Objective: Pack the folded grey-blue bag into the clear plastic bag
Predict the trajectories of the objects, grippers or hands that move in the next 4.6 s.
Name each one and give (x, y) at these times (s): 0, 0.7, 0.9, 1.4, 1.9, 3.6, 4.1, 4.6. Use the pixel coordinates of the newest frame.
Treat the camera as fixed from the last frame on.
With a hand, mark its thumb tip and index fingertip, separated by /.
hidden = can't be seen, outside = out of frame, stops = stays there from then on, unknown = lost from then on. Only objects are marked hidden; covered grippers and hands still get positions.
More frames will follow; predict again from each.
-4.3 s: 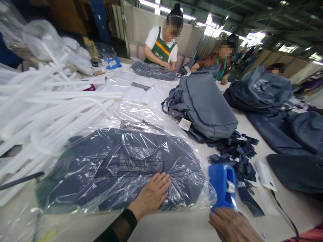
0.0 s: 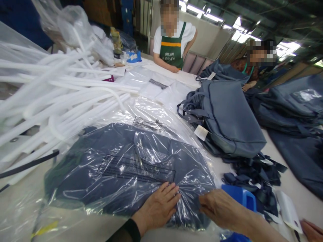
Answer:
clear plastic bag containing a folded grey-blue bag: (134, 169) (134, 169) (135, 169) (134, 169) (134, 169) (153, 165) (148, 167) (153, 168)
left hand: (176, 210)/(182, 196) (176, 210)/(182, 196) (176, 210)/(182, 196) (176, 211)/(182, 196) (176, 209)/(182, 196) (149, 208)/(155, 185) (68, 228)/(82, 195) (61, 208)/(73, 204)
right hand: (203, 206)/(208, 214) (200, 190)/(202, 194) (201, 191)/(203, 193) (205, 189)/(203, 191) (202, 188)/(203, 186) unknown

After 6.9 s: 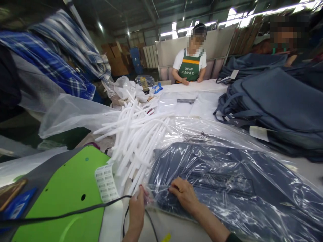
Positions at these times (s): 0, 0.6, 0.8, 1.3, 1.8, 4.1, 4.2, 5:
clear plastic bag containing a folded grey-blue bag: (215, 180) (215, 180) (215, 180) (214, 180) (211, 178) (226, 182) (223, 178) (201, 169)
left hand: (142, 184)/(147, 193) (167, 189)/(166, 187) (167, 188)/(164, 186) (172, 189)/(171, 184) (172, 180)/(169, 186) (173, 183)/(171, 184) (173, 182)/(172, 183) (171, 186)/(169, 178)
right hand: (171, 187)/(172, 191) (172, 187)/(171, 189) (176, 191)/(177, 190) (185, 190)/(187, 190) (186, 185)/(191, 184) unknown

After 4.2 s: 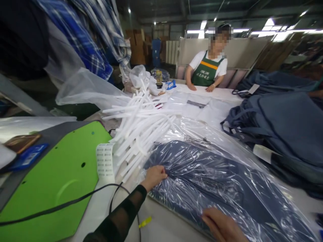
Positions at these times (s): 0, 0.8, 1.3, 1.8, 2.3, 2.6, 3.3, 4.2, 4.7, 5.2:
clear plastic bag containing a folded grey-blue bag: (215, 185) (196, 170) (199, 170) (199, 172) (199, 171) (200, 172) (200, 173) (202, 172) (198, 170) (197, 171)
left hand: (165, 176)/(164, 176) (162, 178)/(163, 170) (161, 174)/(164, 178) (162, 175)/(163, 175) (162, 187)/(164, 178) (164, 184)/(161, 179) (159, 183)/(164, 180) (166, 177)/(166, 178) stops
right hand: (206, 220)/(203, 224) (173, 177)/(178, 184) (175, 180)/(181, 188) (178, 183)/(182, 192) (178, 183)/(182, 192) (179, 182)/(183, 191) (180, 184)/(183, 193) (174, 186)/(180, 194) (171, 179)/(174, 181) (170, 177)/(172, 180)

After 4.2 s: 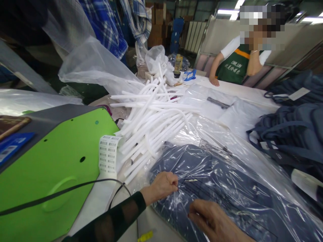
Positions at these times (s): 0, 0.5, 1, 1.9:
clear plastic bag containing a folded grey-blue bag: (225, 196) (219, 192) (218, 192) (219, 195)
right hand: (190, 212)/(197, 224) (181, 192)/(184, 195) (180, 190)/(182, 194) (184, 188)/(185, 188)

